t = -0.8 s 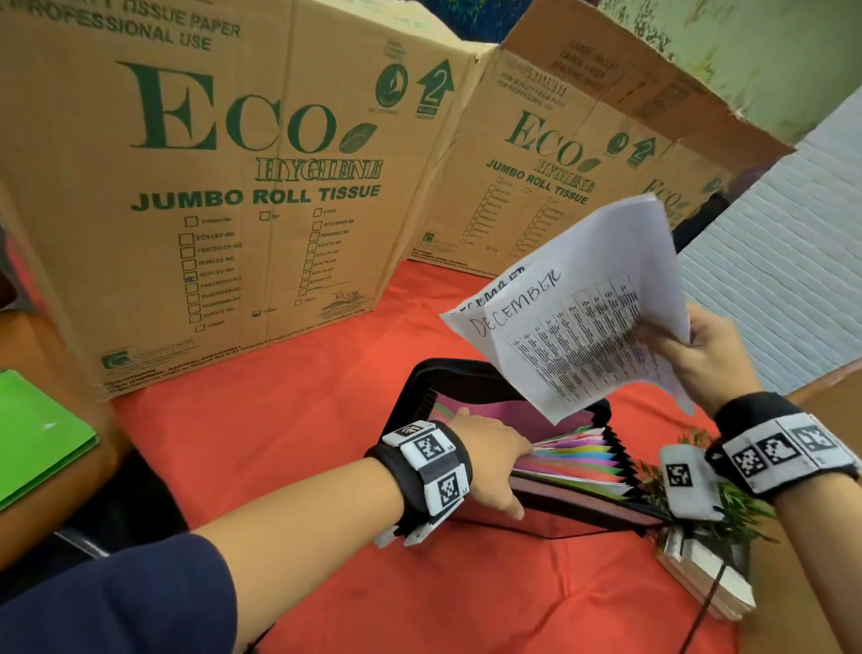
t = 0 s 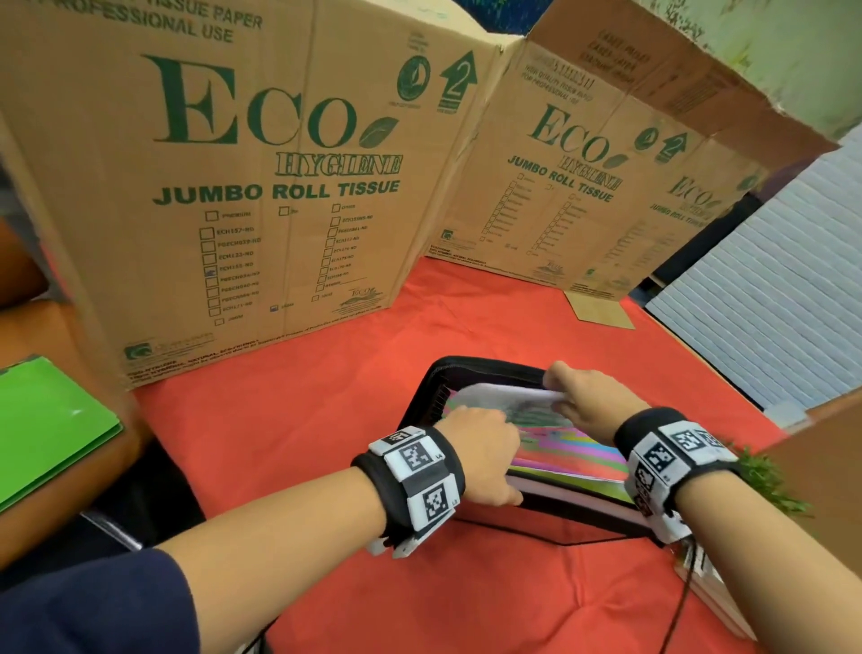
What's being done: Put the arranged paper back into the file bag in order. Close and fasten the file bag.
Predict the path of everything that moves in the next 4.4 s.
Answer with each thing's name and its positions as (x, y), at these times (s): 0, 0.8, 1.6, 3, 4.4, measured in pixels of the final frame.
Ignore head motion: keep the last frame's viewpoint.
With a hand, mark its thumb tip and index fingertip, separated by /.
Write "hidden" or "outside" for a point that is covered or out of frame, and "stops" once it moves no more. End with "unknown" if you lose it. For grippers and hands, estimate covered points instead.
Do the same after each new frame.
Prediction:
black zippered accordion file bag: (528, 452) (508, 457) (555, 472) (528, 384) (525, 319)
left hand: (521, 493)/(496, 450) (477, 441)/(477, 414) (512, 409)/(498, 390) (531, 319)/(519, 332) (480, 403)/(485, 409)
right hand: (556, 398)/(553, 388) (601, 485)/(586, 455) (657, 497)/(665, 487) (427, 432)/(431, 440) (464, 357)/(468, 363)

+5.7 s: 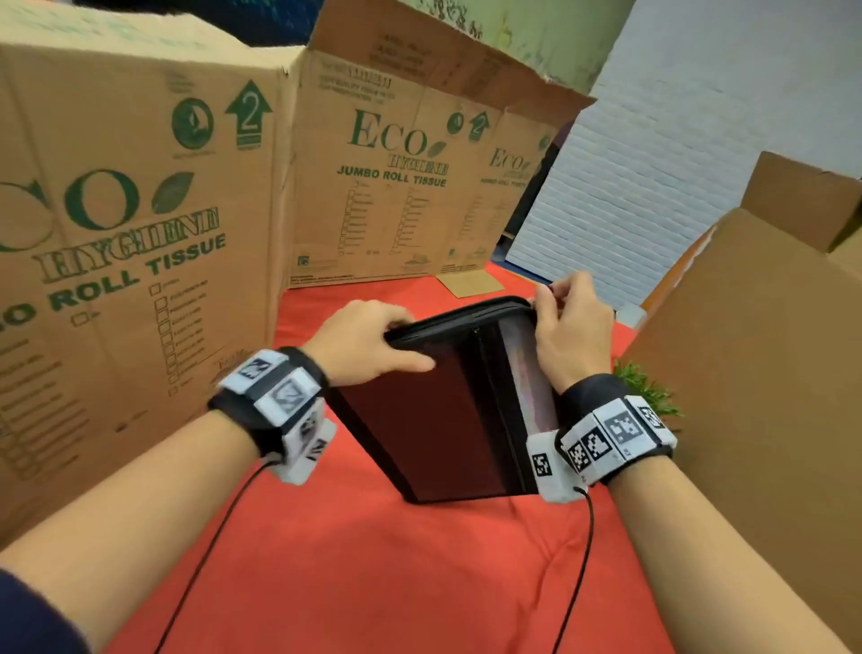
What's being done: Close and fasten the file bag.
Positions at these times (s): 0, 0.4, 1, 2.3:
black zippered accordion file bag: (451, 405) (440, 416) (459, 354) (457, 413)
left hand: (436, 359)/(419, 338) (499, 335)/(483, 329) (406, 259)/(402, 252) (497, 351)/(494, 338)
right hand: (543, 285)/(548, 297) (526, 320)/(530, 335) (592, 413)/(578, 406) (565, 472)/(569, 485)

